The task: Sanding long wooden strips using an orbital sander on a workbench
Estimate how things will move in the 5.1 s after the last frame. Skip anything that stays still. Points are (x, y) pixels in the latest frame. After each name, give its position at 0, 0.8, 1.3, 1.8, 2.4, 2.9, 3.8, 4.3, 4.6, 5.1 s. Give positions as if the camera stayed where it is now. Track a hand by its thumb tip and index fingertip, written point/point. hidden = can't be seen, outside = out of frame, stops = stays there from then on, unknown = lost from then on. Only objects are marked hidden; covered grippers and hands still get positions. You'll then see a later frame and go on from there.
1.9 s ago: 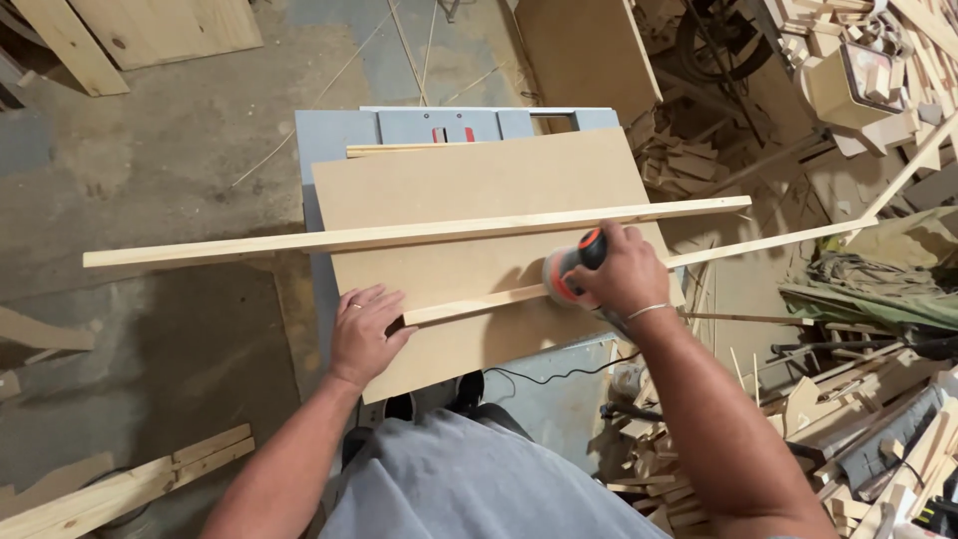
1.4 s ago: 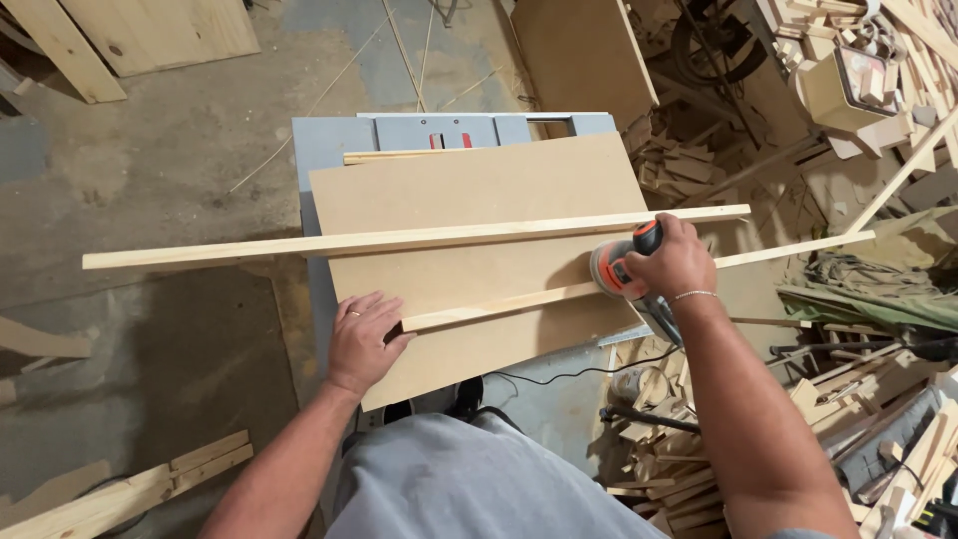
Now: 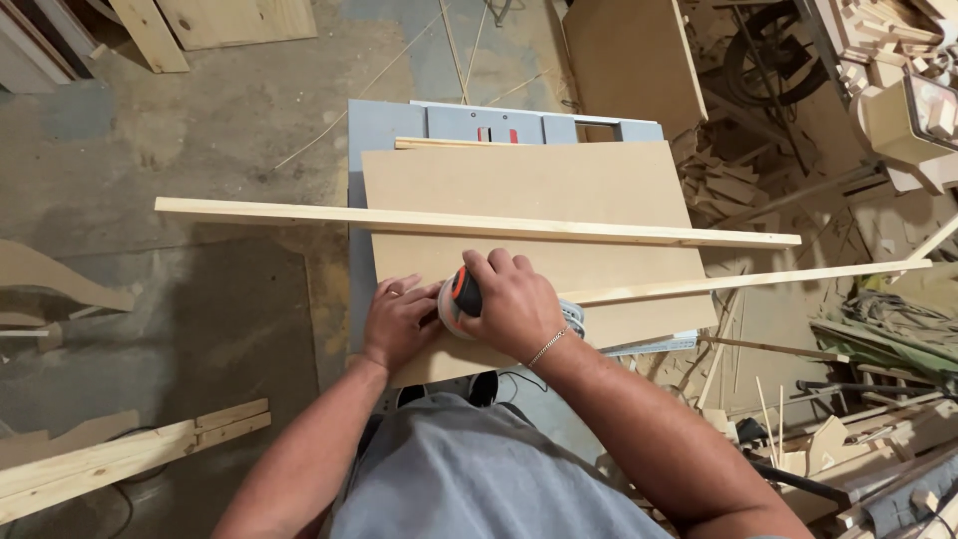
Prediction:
orange and black orbital sander: (465, 299) (568, 281) (660, 276) (660, 273) (538, 289) (467, 298) (596, 281) (678, 278) (659, 278) (567, 286)
right hand: (460, 317)/(469, 257) (567, 297)/(590, 244) (661, 274)/(694, 236) (660, 271)/(692, 233) (535, 310)/(555, 250) (466, 315)/(475, 255) (590, 290)/(623, 242) (682, 271)/(717, 240) (659, 274)/(695, 238) (562, 298)/(585, 247)

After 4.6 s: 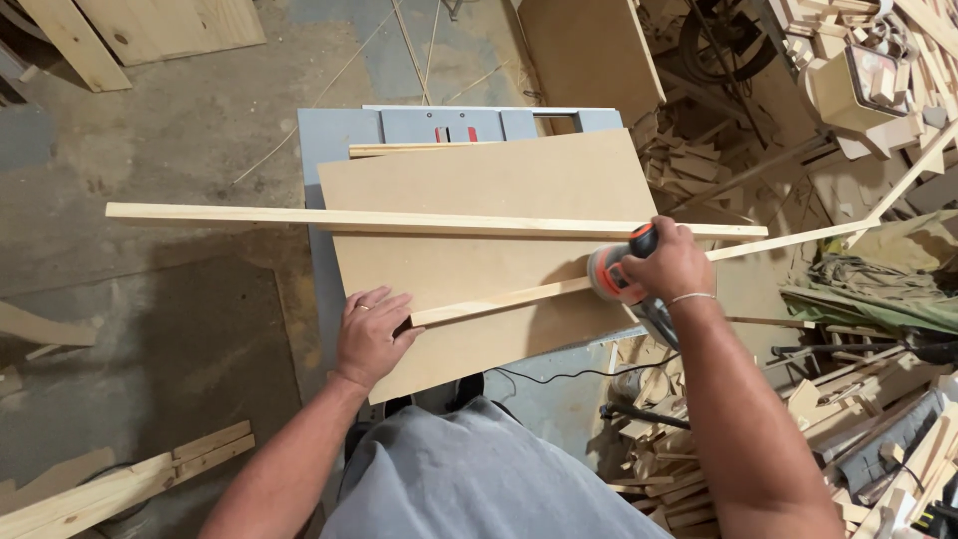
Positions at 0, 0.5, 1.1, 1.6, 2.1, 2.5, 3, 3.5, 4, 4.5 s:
orange and black orbital sander: (623, 266) (531, 284) (439, 306) (431, 314) (433, 314) (487, 298) (593, 274) (628, 261) (530, 282) (437, 309)
right hand: (622, 263)/(654, 224) (526, 296)/(545, 243) (442, 325)/(444, 264) (428, 332)/(431, 270) (437, 332)/(436, 271) (490, 318)/(500, 254) (594, 279)/(621, 233) (628, 256)/(656, 217) (530, 295)/(545, 240) (436, 330)/(438, 268)

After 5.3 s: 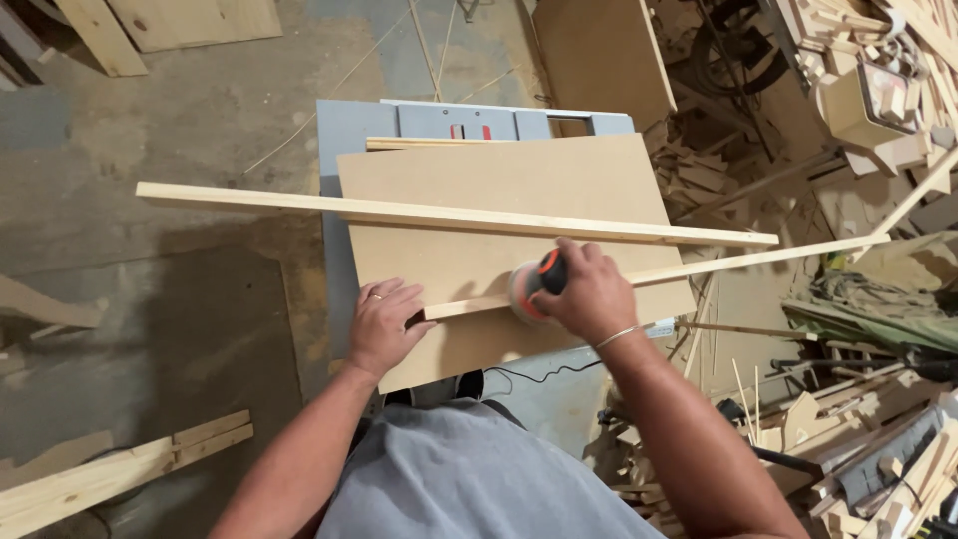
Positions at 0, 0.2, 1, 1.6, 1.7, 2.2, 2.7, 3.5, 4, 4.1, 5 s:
orange and black orbital sander: (540, 284) (599, 279) (576, 290) (586, 287) (611, 278) (694, 263) (641, 275) (562, 286) (660, 270) (664, 272) (660, 284)
long notched wooden strip: (653, 277) (654, 276) (668, 276) (647, 288) (647, 286) (651, 292) (652, 290) (576, 305) stops
left hand: (430, 323)/(425, 307) (433, 325)/(425, 307) (488, 317)/(486, 315) (459, 343)/(436, 332) (460, 341)/(436, 333) (456, 342)/(434, 332) (455, 340)/(433, 329) (378, 358)/(348, 353) (372, 362)/(340, 360) stops
right hand: (540, 301)/(561, 245) (596, 285)/(624, 237) (570, 309)/(595, 255) (576, 284)/(602, 255) (610, 290)/(635, 245) (707, 261)/(727, 231) (639, 281)/(665, 241) (549, 284)/(576, 250) (661, 273)/(686, 232) (666, 277)/(689, 236) (656, 290)/(686, 245)

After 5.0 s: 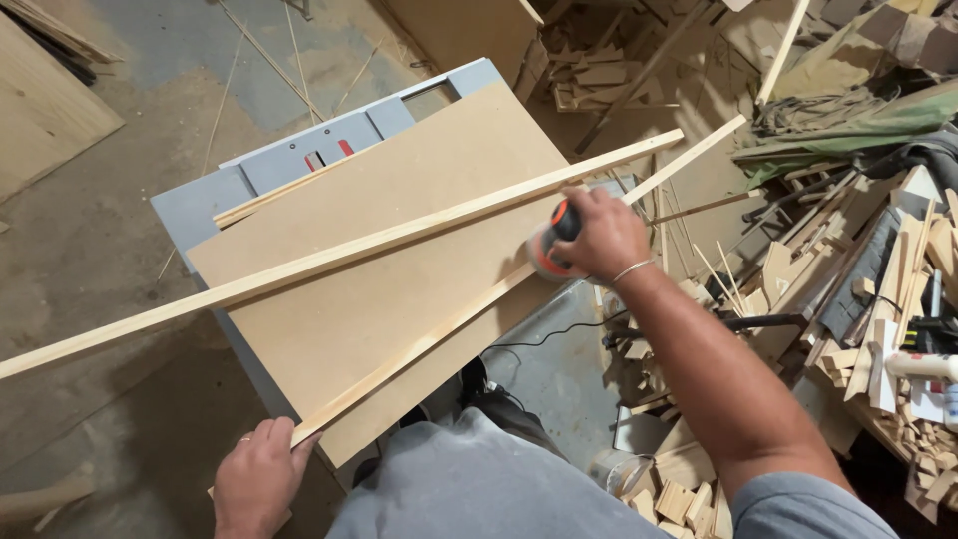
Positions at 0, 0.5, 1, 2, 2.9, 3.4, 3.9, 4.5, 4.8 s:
orange and black orbital sander: (557, 241) (441, 319) (468, 284) (578, 232) (512, 277) (578, 232) (606, 211) (540, 240) (500, 259)
long notched wooden strip: (501, 287) (497, 290) (472, 315) (473, 316) hidden hidden (444, 329) (515, 260) (527, 251)
left hand: (318, 435)/(282, 452) (316, 436)/(274, 455) (276, 467)/(239, 488) (267, 475)/(231, 491) unknown
right hand: (554, 250)/(566, 190) (434, 338)/(434, 283) (452, 289)/(465, 245) (580, 237)/(593, 185) (504, 289)/(513, 235) (576, 243)/(595, 189) (610, 210)/(625, 167) (541, 247)/(553, 190) (501, 269)/(507, 206)

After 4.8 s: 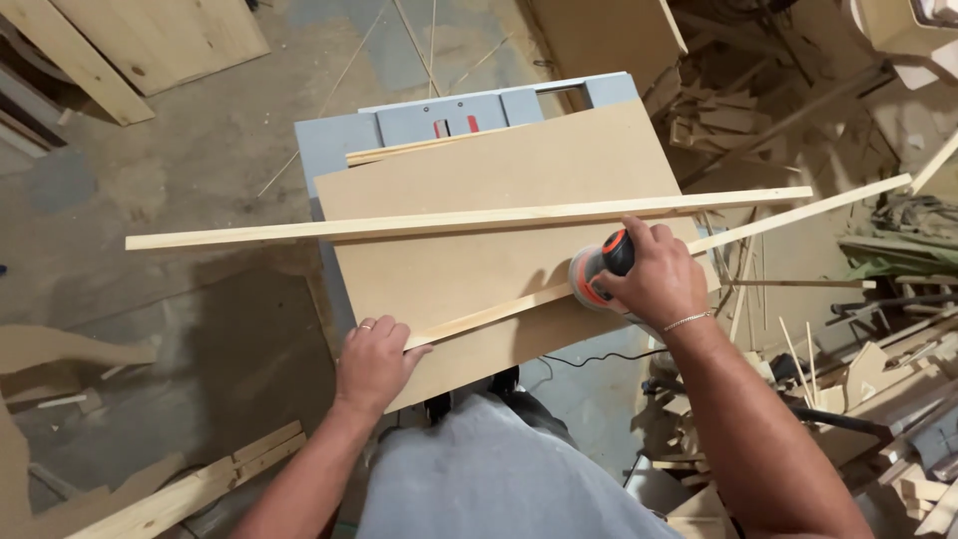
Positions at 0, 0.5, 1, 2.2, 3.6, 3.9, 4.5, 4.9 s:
orange and black orbital sander: (603, 271) (601, 275) (479, 324) (477, 305) (526, 288) (499, 296) (500, 292) (488, 298)
long notched wooden strip: (629, 271) (610, 279) (604, 278) (595, 271) (612, 269) (594, 275) stops
left hand: (426, 350)/(397, 346) (368, 372)/(354, 356) (377, 363)/(371, 356) (380, 366)/(364, 356) (404, 347)/(399, 313) (378, 354)/(351, 318) (405, 351)/(382, 324) (412, 350)/(388, 321)
right hand: (602, 280)/(627, 222) (602, 286)/(626, 225) (481, 353)/(481, 280) (475, 329)/(486, 258) (526, 307)/(535, 244) (507, 319)/(505, 259) (506, 315)/(503, 254) (497, 320)/(490, 259)

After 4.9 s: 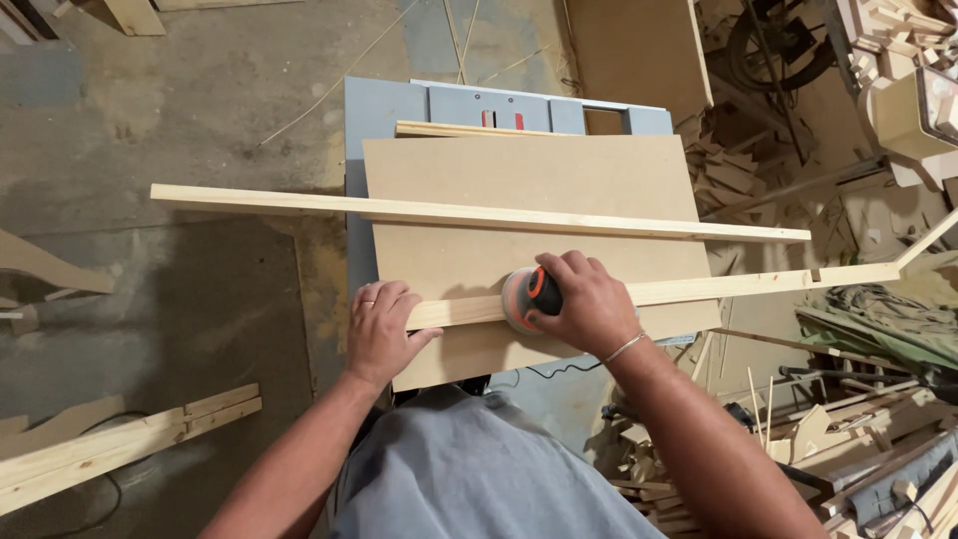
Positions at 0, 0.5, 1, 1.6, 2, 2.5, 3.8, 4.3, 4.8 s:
orange and black orbital sander: (533, 296) (484, 312) (451, 321) (422, 327) (418, 332) (418, 341) (442, 352) (489, 339) (565, 325)
long notched wooden strip: (638, 295) (638, 298) (632, 303) (634, 301) (635, 299) (634, 294) (642, 295) (657, 298) (657, 304)
left hand: (435, 333)/(418, 300) (428, 333)/(417, 299) (360, 324)/(386, 317) (354, 323)/(377, 313) (356, 321)/(379, 313) (381, 336)/(375, 313) (394, 343)/(398, 306) (454, 381)/(439, 342) (455, 374)/(440, 340)
right hand: (537, 320)/(542, 259) (490, 335)/(488, 276) (455, 344)/(449, 287) (421, 352)/(411, 293) (411, 352)/(406, 294) (411, 365)/(413, 301) (429, 376)/(433, 315) (482, 365)/(500, 297) (559, 342)/(588, 285)

